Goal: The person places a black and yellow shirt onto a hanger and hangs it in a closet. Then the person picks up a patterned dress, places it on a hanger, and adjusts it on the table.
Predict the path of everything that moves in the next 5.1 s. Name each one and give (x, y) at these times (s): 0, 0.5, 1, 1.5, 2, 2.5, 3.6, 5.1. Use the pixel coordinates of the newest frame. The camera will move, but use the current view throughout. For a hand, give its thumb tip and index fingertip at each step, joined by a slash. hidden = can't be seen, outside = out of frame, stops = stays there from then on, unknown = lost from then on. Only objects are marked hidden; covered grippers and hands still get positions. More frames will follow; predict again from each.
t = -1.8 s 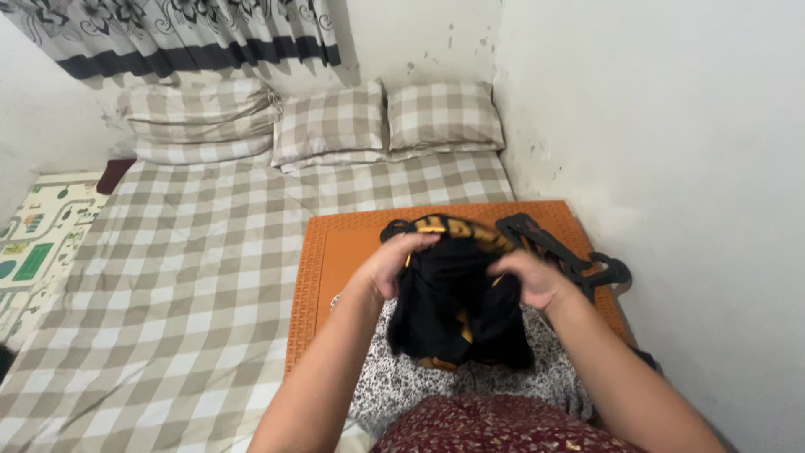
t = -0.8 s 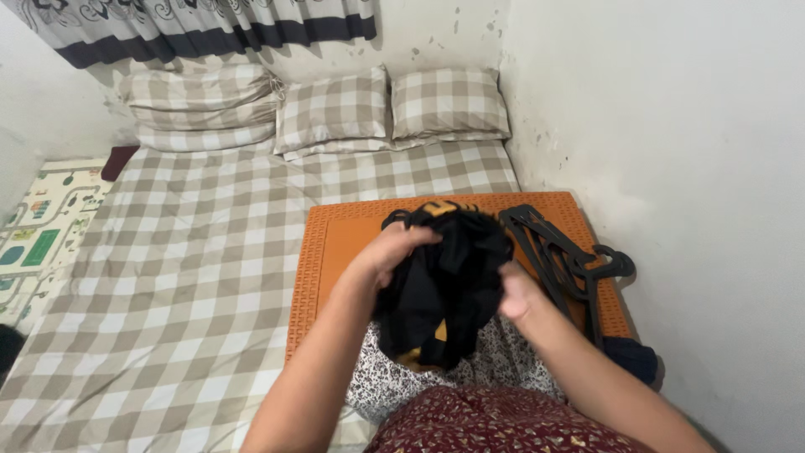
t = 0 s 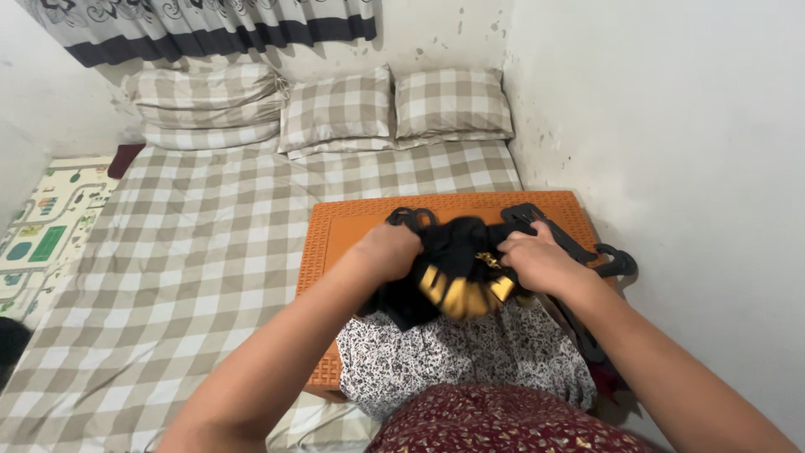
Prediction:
black and yellow shirt: (450, 271) (439, 263) (459, 284) (443, 285) (452, 282) (464, 284) (477, 281) (473, 274)
black plastic hanger: (572, 254) (572, 254) (572, 254) (572, 254) (572, 254) (572, 254) (572, 254) (587, 242)
left hand: (405, 258)/(408, 259) (413, 285)/(400, 235) (421, 264)/(434, 234) (415, 235)/(429, 216) (464, 244)/(458, 213) (412, 229)/(408, 221) (406, 240)/(398, 237) (416, 254)/(410, 266)
right hand: (529, 269)/(506, 266) (486, 291)/(495, 263) (479, 248)/(465, 239) (464, 267)/(453, 244) (489, 262)/(499, 247) (542, 217)/(544, 210) (550, 222)/(537, 219) (587, 285)/(598, 283)

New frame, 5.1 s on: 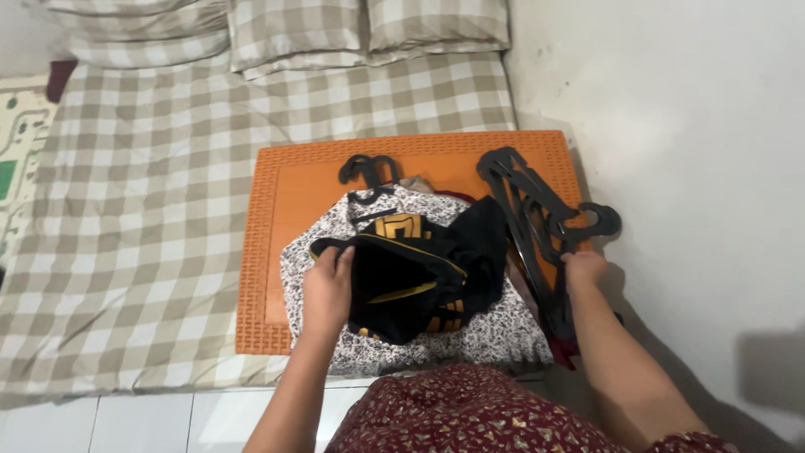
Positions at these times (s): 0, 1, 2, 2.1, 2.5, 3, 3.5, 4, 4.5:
black and yellow shirt: (415, 271) (382, 290) (330, 292) (337, 283) (397, 262) (402, 258) (375, 312) (373, 321) (376, 326)
black plastic hanger: (550, 237) (379, 382) outside outside outside outside outside outside outside
left hand: (349, 251)/(345, 261) (337, 225)/(335, 215) (433, 308)/(430, 291) (448, 332)/(442, 311) (370, 251)/(314, 222) (399, 279)/(378, 255) (314, 250)/(310, 238) (322, 273)/(311, 255) (335, 256)/(336, 237)
right hand: (560, 252)/(572, 251) (580, 245)/(588, 251) (476, 276)/(475, 261) (480, 275)/(486, 238) (493, 268)/(490, 238) (503, 263)/(499, 240) (504, 285)/(500, 267) (498, 290)/(505, 280) (495, 285)/(499, 279)

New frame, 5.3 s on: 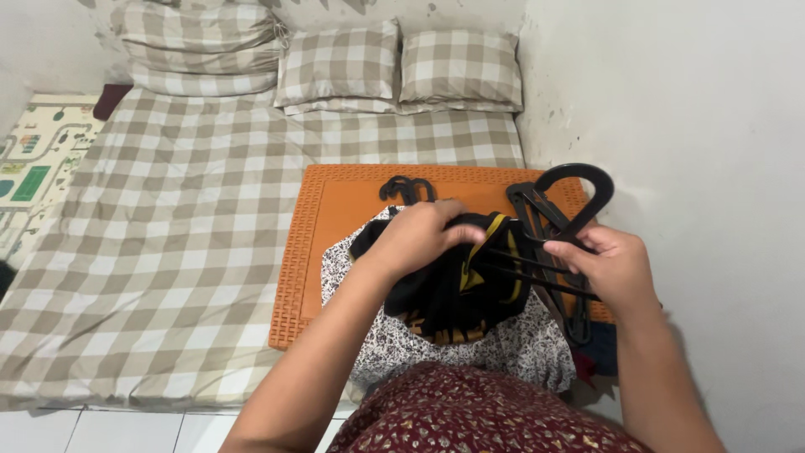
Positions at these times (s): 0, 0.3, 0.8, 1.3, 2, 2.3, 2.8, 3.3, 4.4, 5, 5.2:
black and yellow shirt: (450, 283) (452, 283) (447, 267) (438, 251) (441, 257) (449, 252) (441, 258) (463, 260) (486, 254) (478, 256) (470, 257)
black plastic hanger: (543, 249) (534, 241) (527, 187) (486, 171) (480, 184) (473, 168) (478, 177) (482, 185) (491, 199) (492, 160) (498, 161)
left hand: (481, 238)/(458, 222) (490, 240)/(465, 227) (487, 197)/(456, 190) (443, 186)/(421, 178) (429, 199)/(414, 182) (419, 189)/(414, 175) (423, 192)/(416, 180) (418, 201)/(412, 187) (433, 225)/(427, 200) (449, 189)/(434, 177) (455, 195)/(438, 182)
right hand: (550, 244)/(552, 241) (532, 236)/(539, 228) (504, 246)/(523, 241) (533, 228)/(534, 218) (551, 231)/(546, 218) (565, 225)/(563, 210) (536, 253)/(535, 241) (595, 205)/(624, 170) (647, 177)/(655, 167) (540, 215)/(553, 217) (512, 223)/(523, 217)

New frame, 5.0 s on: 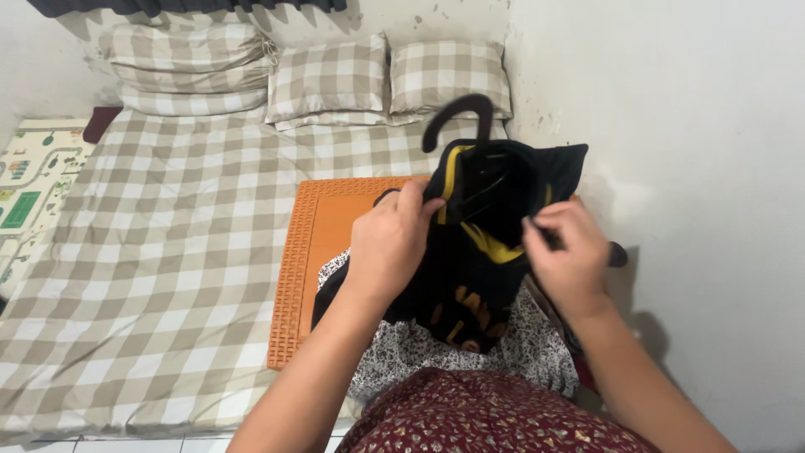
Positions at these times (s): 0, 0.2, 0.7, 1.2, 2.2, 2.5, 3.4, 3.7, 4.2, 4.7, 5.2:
black and yellow shirt: (472, 264) (464, 265) (466, 281) (469, 276) (461, 281) (458, 282) (458, 281) (450, 288) (454, 284) stops
black plastic hanger: (481, 170) (487, 171) (505, 184) (557, 199) (490, 212) (493, 213) (492, 216) (490, 226) (487, 215) (497, 221) (505, 207)
left hand: (440, 199)/(425, 187) (446, 205)/(429, 192) (461, 227)/(446, 207) (384, 261)/(373, 244) (433, 222)/(433, 206) (429, 223)/(428, 205) (423, 228)/(422, 207) (410, 208)/(405, 204) (417, 195)/(405, 198) (422, 206)/(418, 212) (428, 221)/(421, 216)
right hand: (531, 221)/(543, 223) (504, 230)/(515, 224) (517, 160)/(504, 169) (599, 139)/(587, 152) (529, 201)/(556, 185) (541, 213)/(551, 194) (554, 206)/(565, 195) (505, 224)/(514, 208) (509, 212)/(521, 206) (517, 219)/(526, 214) (525, 206)/(535, 202)

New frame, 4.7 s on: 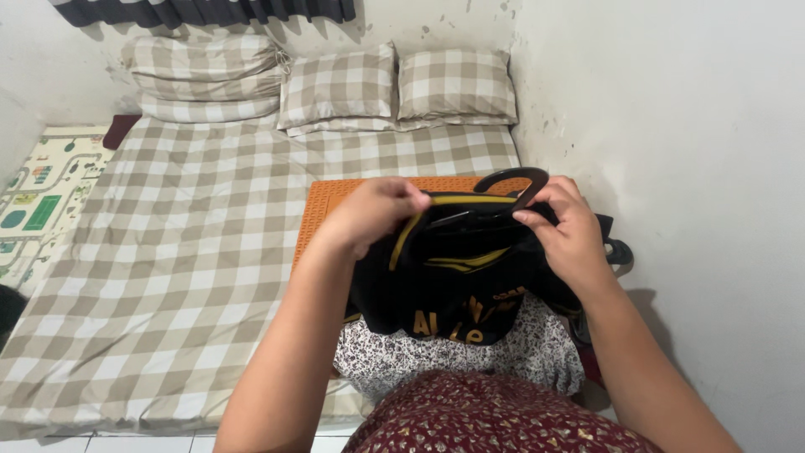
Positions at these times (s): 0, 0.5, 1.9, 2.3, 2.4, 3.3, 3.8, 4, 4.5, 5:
black and yellow shirt: (459, 279) (455, 276) (454, 201) (504, 128) (495, 139) (487, 200) (486, 60) (472, 64) (486, 47) (488, 169)
black plastic hanger: (497, 216) (504, 202) (482, 72) (496, 71) (498, 71) (521, 69) hidden hidden hidden outside
left hand: (423, 202)/(419, 209) (429, 216)/(422, 211) (405, 66)/(397, 53) outside outside (398, 125)/(376, 69) outside outside outside (380, 25)/(367, 22)
right hand: (517, 214)/(526, 208) (525, 201)/(534, 197) (644, 89)/(610, 91) outside (726, 14)/(709, 5) (612, 76)/(609, 67) outside unknown

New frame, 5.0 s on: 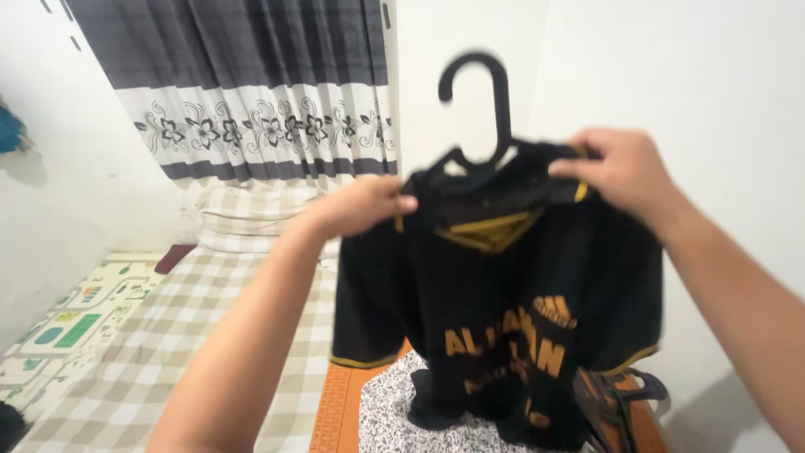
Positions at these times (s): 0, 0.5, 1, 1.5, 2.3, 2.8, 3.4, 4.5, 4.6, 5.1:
black and yellow shirt: (497, 302) (478, 339) (447, 349) (351, 441) hidden hidden hidden hidden hidden hidden
black plastic hanger: (484, 170) (477, 223) (430, 225) (299, 272) hidden hidden hidden hidden hidden hidden
left hand: (413, 200)/(403, 197) (397, 260)/(393, 252) (302, 314)/(294, 314) outside unknown
right hand: (556, 171)/(566, 162) (565, 233)/(560, 227) (521, 223)/(517, 212) (406, 229)/(409, 216) outside unknown

